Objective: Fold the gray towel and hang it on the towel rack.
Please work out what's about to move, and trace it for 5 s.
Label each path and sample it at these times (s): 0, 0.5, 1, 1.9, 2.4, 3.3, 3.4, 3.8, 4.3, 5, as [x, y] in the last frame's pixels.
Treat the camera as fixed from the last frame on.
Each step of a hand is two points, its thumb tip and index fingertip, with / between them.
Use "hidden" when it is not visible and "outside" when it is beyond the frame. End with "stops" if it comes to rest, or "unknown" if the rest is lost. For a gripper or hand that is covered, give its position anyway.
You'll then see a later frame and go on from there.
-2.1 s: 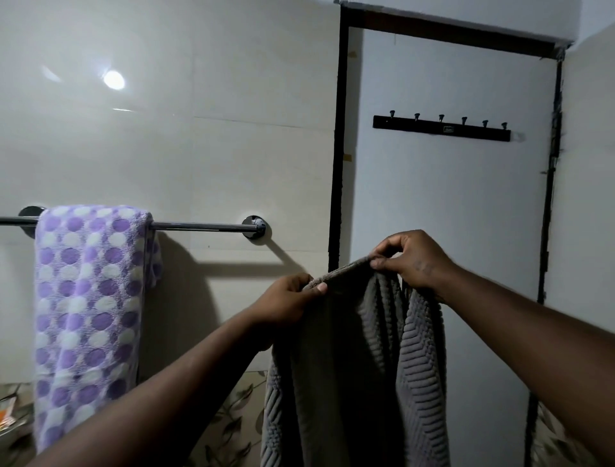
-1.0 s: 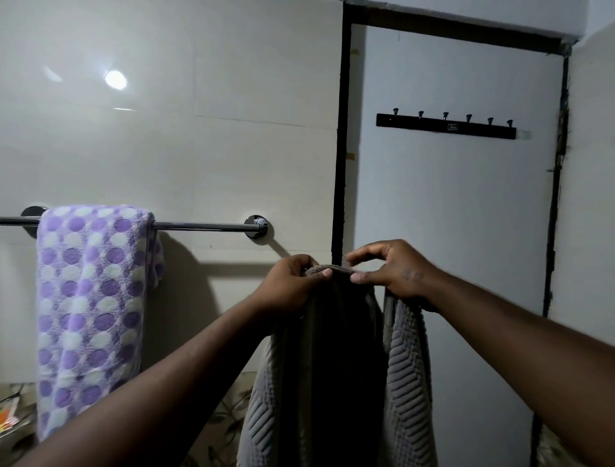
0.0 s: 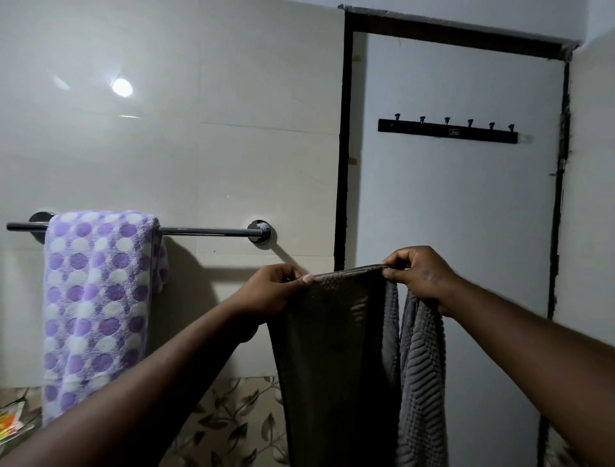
gray ribbed towel: [357, 366] [364, 380] [340, 378] [331, 392] [343, 384] [360, 379] [356, 379] [358, 384] [380, 374] [359, 380]
left hand: [313, 276]/[306, 290] [359, 287]/[359, 293] [328, 279]/[331, 288] [324, 296]/[324, 286] [350, 293]/[344, 295] [343, 308]/[337, 307] [342, 301]/[337, 305] [343, 304]/[341, 313] [368, 356]/[368, 358] [328, 318]/[321, 333]
right hand: [384, 276]/[384, 270] [334, 264]/[337, 265] [361, 292]/[359, 281] [328, 305]/[325, 285] [360, 287]/[354, 272] [359, 270]/[352, 267] [363, 268]/[350, 267] [357, 263]/[347, 272] [358, 236]/[374, 236] [376, 290]/[377, 293]

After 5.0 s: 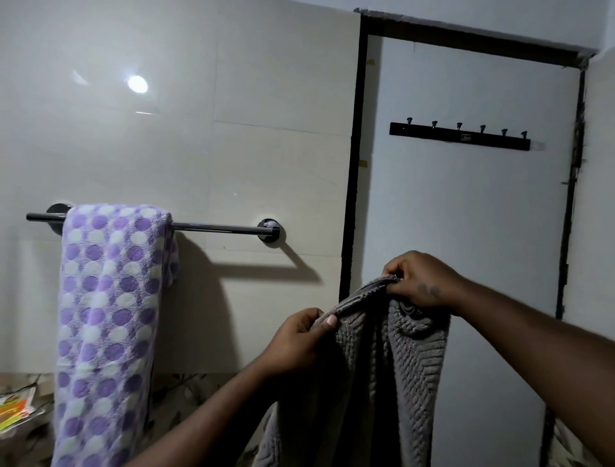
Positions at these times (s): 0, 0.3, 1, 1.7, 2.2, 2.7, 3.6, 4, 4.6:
gray ribbed towel: [365, 380] [348, 392] [348, 389] [358, 382] [380, 377] [381, 372] [325, 391] [328, 397] [333, 400]
left hand: [336, 318]/[329, 332] [347, 297]/[348, 293] [339, 301]/[331, 305] [328, 336]/[318, 329] [276, 360]/[292, 349] [277, 356]/[267, 367] [328, 303]/[325, 314] [324, 304]/[322, 315] [332, 322]/[330, 299]
right hand: [385, 291]/[385, 294] [347, 324]/[323, 287] [348, 313]/[335, 304] [358, 300]/[360, 299] [392, 287]/[394, 286] [402, 292]/[404, 287] [351, 304]/[348, 288] [326, 308]/[331, 300] [352, 304]/[349, 291]

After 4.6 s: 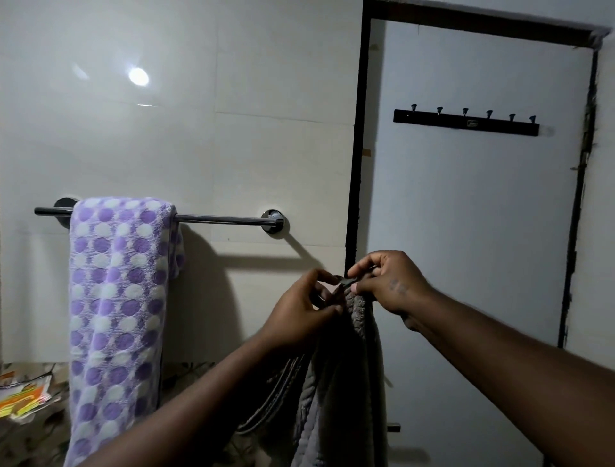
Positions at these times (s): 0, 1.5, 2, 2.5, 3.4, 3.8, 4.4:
gray ribbed towel: [338, 385] [308, 346] [318, 358] [334, 362] [347, 350] [253, 298] [213, 267]
left hand: [337, 311]/[334, 287] [255, 233]/[237, 235] [262, 244]/[256, 255] [332, 251]/[331, 267] [328, 270]/[316, 261] [256, 191]/[242, 165] [225, 216]/[225, 205]
right hand: [356, 292]/[353, 280] [418, 259]/[426, 247] [386, 266]/[391, 260] [334, 260]/[339, 257] [371, 251]/[374, 233] [309, 198]/[313, 184] [254, 160]/[246, 158]

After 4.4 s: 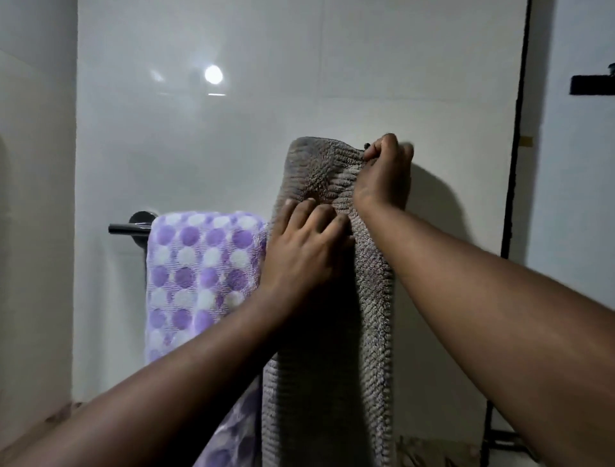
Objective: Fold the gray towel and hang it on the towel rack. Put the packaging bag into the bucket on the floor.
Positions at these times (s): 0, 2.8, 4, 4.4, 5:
gray ribbed towel: [329, 313] [295, 330] stops
orange and white packaging bag: outside outside [92, 456] [89, 460] outside
left hand: [347, 239]/[339, 221] outside/[201, 466] outside outside outside
right hand: [377, 157]/[369, 154] [116, 434]/[124, 405] [125, 425]/[107, 450] [102, 455]/[102, 461] outside

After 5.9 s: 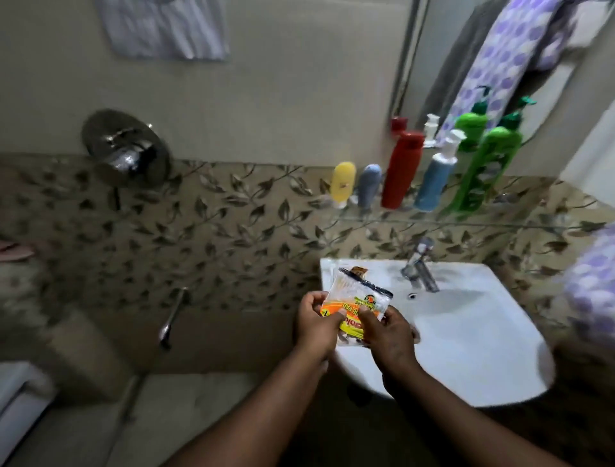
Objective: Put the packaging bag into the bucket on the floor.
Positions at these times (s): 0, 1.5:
orange and white packaging bag: [354, 306] [249, 456]
left hand: [342, 315]/[330, 298] outside/[240, 463]
right hand: [361, 309]/[359, 307] [262, 456]/[260, 456]

